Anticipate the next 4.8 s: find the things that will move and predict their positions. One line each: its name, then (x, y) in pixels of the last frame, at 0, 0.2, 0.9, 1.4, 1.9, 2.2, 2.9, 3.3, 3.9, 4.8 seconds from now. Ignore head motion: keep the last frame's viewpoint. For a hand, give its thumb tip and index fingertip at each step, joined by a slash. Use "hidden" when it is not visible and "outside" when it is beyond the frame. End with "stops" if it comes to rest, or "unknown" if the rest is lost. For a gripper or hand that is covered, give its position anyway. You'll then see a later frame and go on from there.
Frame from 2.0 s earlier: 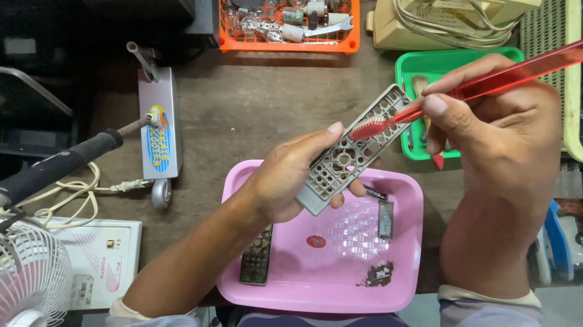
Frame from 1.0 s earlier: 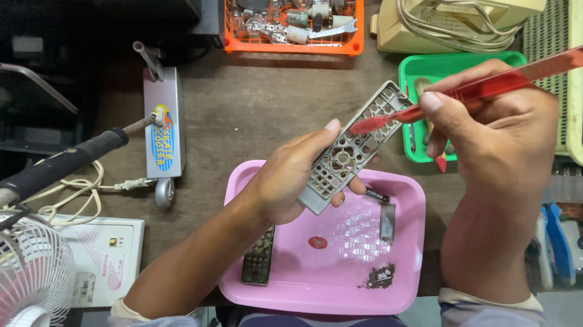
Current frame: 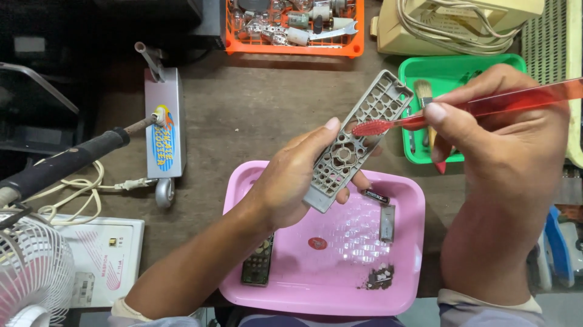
gray remote control faceplate: (356, 142) (358, 143) (361, 149) (357, 153) (360, 160) (359, 162) (355, 146) stops
red toothbrush: (469, 109) (462, 116) (467, 110) (467, 107) (484, 94) (459, 105) (470, 111) (470, 112) (478, 100) (477, 106)
left hand: (337, 122)/(372, 145) (338, 122)/(374, 145) (335, 123)/(363, 132) (339, 129)/(362, 140) (339, 131)/(363, 147) (340, 130)/(367, 144) (336, 130)/(356, 129) (338, 130)/(357, 129) (336, 130)/(355, 128) (342, 136)/(362, 132)
right hand: (424, 108)/(449, 109) (419, 114)/(440, 113) (427, 116)/(441, 108) (425, 117)/(437, 106) (458, 90)/(472, 85) (416, 115)/(428, 109) (440, 111)/(451, 108) (436, 112)/(444, 110) (443, 98)/(453, 99) (440, 115)/(448, 107)

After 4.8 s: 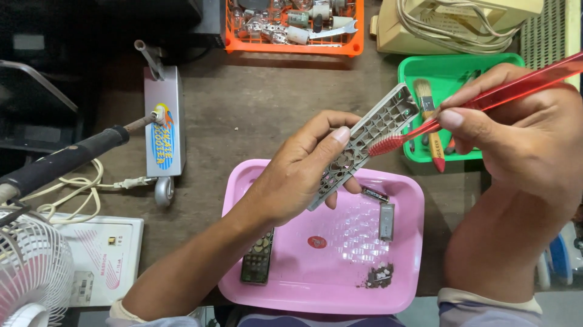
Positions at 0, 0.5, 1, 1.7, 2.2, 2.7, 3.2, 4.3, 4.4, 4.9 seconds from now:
gray remote control faceplate: (359, 145) (360, 143) (356, 138) (359, 135) (352, 138) (353, 138) (356, 138) (336, 220) (338, 224) (334, 225)
red toothbrush: (478, 104) (468, 107) (492, 108) (516, 114) (461, 161) (400, 171) (387, 141) (396, 235) (391, 227) (391, 225)
left hand: (344, 133)/(363, 130) (345, 132)/(363, 128) (339, 124)/(358, 120) (341, 124)/(365, 119) (336, 124)/(366, 107) (339, 125)/(369, 112) (345, 126)/(366, 108) (328, 197)/(359, 209) (329, 201)/(359, 207) (321, 203)/(351, 205)
right hand: (441, 112)/(450, 105) (423, 126)/(431, 117) (470, 101)/(482, 93) (492, 95)/(509, 90) (410, 147)/(433, 129) (405, 172)/(385, 151) (372, 154)/(384, 124) (389, 229)/(389, 197) (385, 227)/(382, 196) (382, 227)/(366, 202)

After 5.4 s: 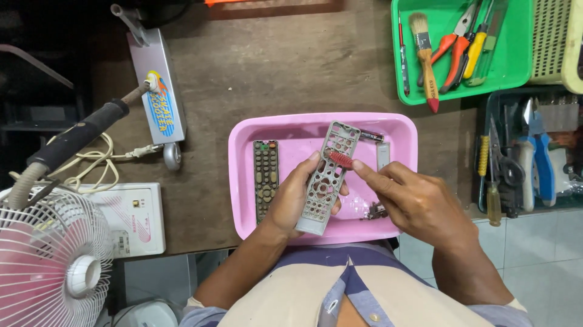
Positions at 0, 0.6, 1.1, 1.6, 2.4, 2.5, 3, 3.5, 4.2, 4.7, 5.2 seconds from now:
red toothbrush: (383, 182) (379, 185) (387, 185) (392, 174) (387, 188) (387, 189) (395, 170) (386, 186) (394, 172) (388, 183) (385, 194)
left hand: (319, 153)/(346, 166) (319, 153)/(347, 167) (325, 159)/(355, 170) (324, 158)/(358, 172) (324, 159)/(352, 172) (325, 159)/(354, 176) (322, 156)/(356, 173) (322, 159)/(350, 171) (321, 156)/(354, 172) (325, 161)/(352, 174) (325, 162)/(353, 169)
right hand: (380, 183)/(356, 164) (382, 192)/(351, 170) (389, 192)/(361, 165) (394, 179)/(368, 156) (388, 197)/(360, 174) (387, 196)/(360, 174) (391, 172)/(372, 148) (389, 192)/(360, 173) (389, 174)/(370, 154) (382, 185)/(360, 167) (379, 193)/(357, 176)

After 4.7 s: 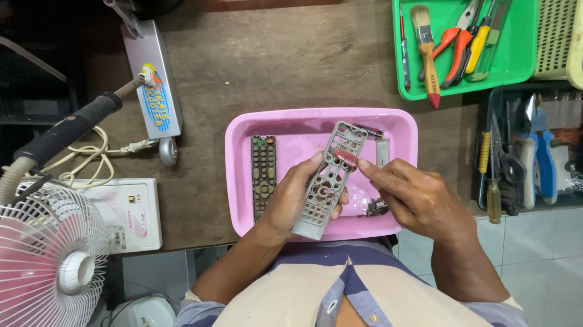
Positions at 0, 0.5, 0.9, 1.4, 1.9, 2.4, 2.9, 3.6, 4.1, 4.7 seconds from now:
red toothbrush: (387, 180) (384, 191) (406, 165) (405, 166) (408, 168) (417, 174) (395, 177) (410, 171) (407, 164) (402, 160)
left hand: (322, 157)/(350, 171) (323, 159)/(351, 166) (323, 157)/(354, 169) (324, 157)/(352, 173) (324, 155)/(353, 172) (312, 155)/(343, 162) (311, 160)/(336, 155) (310, 154)/(341, 160) (316, 152)/(345, 152) (318, 153)/(344, 152)
right hand: (381, 182)/(358, 164) (377, 190)/(355, 173) (398, 166)/(379, 151) (401, 162)/(379, 152) (399, 163)/(381, 154) (402, 180)/(393, 154) (391, 184)/(366, 157) (403, 183)/(380, 153) (401, 166)/(400, 138) (393, 159)/(386, 134)

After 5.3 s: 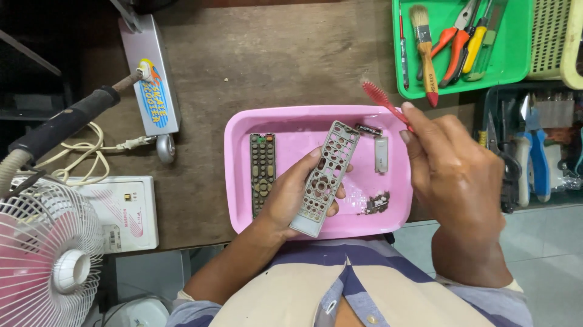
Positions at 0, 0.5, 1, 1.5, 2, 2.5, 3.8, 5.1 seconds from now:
gray remote control faceplate: (325, 179) (331, 177) (343, 163) (329, 178) (327, 184) (328, 189) (322, 175) (319, 171)
red toothbrush: (415, 129) (408, 129) (401, 129) (395, 129) (384, 139) (389, 146) (370, 179) (369, 177)
left hand: (318, 150)/(344, 148) (327, 153)/(349, 150) (328, 146)/(354, 148) (319, 146)/(345, 137) (319, 150)/(343, 141) (321, 155)/(346, 147) (312, 152)/(332, 132) (305, 148)/(331, 132)

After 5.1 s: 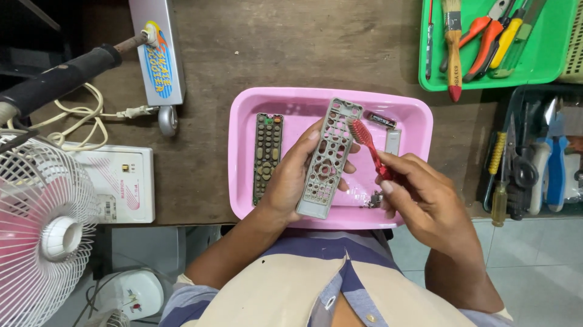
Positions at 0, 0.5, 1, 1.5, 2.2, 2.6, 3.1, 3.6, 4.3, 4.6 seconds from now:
gray remote control faceplate: (329, 158) (326, 145) (316, 143) (314, 141) (318, 143) (321, 145) (319, 142) (319, 142) (325, 146) (329, 147)
red toothbrush: (382, 169) (354, 187) (334, 184) (339, 191) (358, 187) (351, 189) (348, 191) (349, 191) (364, 189) (371, 165)
left hand: (317, 132)/(346, 118) (303, 131)/(341, 123) (292, 130)/(331, 119) (287, 125)/(329, 118) (296, 126)/(335, 121) (300, 127)/(342, 126) (298, 125)/(340, 122) (299, 124)/(339, 121) (305, 127)/(341, 121) (309, 131)/(344, 124)
right hand: (386, 185)/(377, 154) (359, 204)/(355, 182) (343, 207)/(336, 177) (348, 214)/(337, 184) (368, 211)/(356, 181) (364, 211)/(349, 182) (358, 210)/(344, 182) (364, 209)/(347, 182) (380, 211)/(364, 183) (378, 190)/(375, 161)

